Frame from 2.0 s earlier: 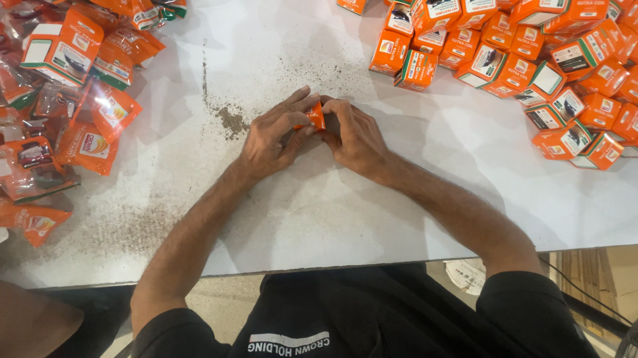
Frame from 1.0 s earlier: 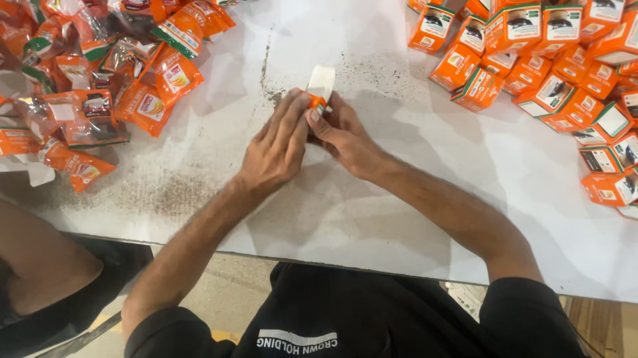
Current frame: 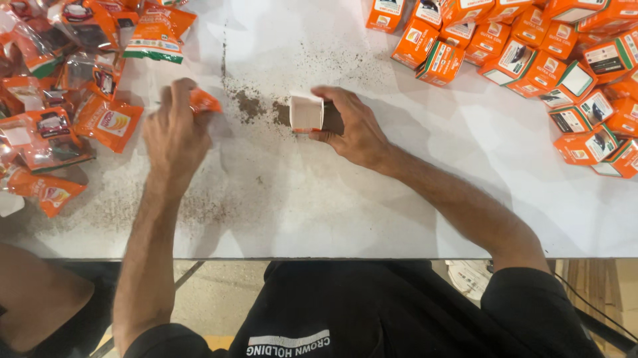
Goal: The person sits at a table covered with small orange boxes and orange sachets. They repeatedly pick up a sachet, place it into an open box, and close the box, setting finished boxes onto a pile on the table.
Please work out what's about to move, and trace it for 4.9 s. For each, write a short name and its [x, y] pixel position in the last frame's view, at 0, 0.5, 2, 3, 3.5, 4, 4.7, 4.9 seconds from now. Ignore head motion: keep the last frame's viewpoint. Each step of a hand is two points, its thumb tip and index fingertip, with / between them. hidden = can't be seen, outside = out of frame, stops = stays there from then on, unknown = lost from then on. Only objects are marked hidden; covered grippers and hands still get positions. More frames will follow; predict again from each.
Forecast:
small orange box: [313, 114] [319, 120] [307, 125] [301, 125] hidden hidden hidden hidden
orange sachet: [199, 100] [302, 118] hidden hidden hidden hidden hidden hidden
orange sachet: [159, 35] [159, 35] [159, 35] [159, 35] [159, 35] [159, 35] [212, 62] [257, 131]
small orange box: hidden hidden hidden hidden hidden outside [310, 125] [311, 125]
left hand: [211, 113]/[201, 94] [310, 133]/[305, 116] [302, 137]/[302, 114] [299, 137]/[299, 130] unknown
right hand: [312, 138]/[317, 96] [319, 140]/[314, 101] [316, 136]/[316, 108] [306, 145]/[302, 112] [315, 110]/[322, 71] [323, 99]/[362, 60] [306, 147]/[305, 107] [310, 147]/[313, 113]

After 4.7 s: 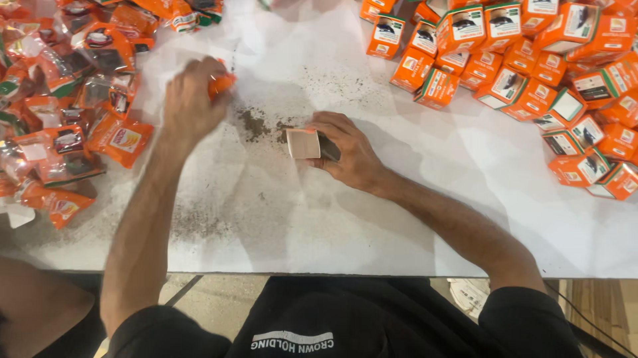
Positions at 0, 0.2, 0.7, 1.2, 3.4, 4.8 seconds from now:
orange sachet: [219, 84] [259, 150] [299, 144] [305, 134] hidden hidden
orange sachet: [172, 12] [172, 12] [172, 12] [172, 12] [172, 12] [321, 120]
left hand: [231, 91]/[223, 74] [264, 135]/[253, 132] [303, 156]/[302, 139] [302, 127]/[295, 118] unknown
right hand: [307, 165]/[306, 127] [311, 165]/[314, 133] [309, 164]/[304, 131] [310, 157]/[321, 115] [316, 93]/[324, 51] [322, 146]/[329, 110]

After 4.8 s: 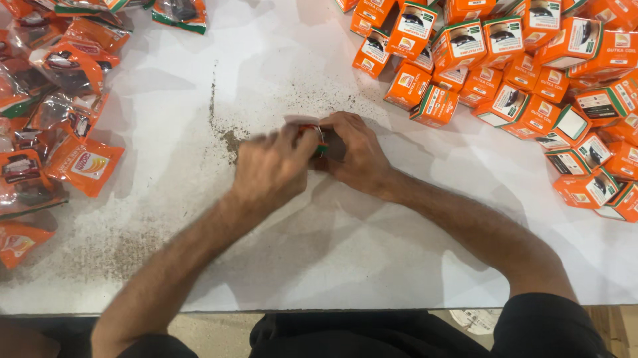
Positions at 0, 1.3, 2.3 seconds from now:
small orange box: [326, 144] [301, 135] [308, 143]
orange sachet: [310, 140] [296, 137] hidden
left hand: [306, 148]/[306, 135] [296, 131]/[298, 123] [308, 153]/[309, 140]

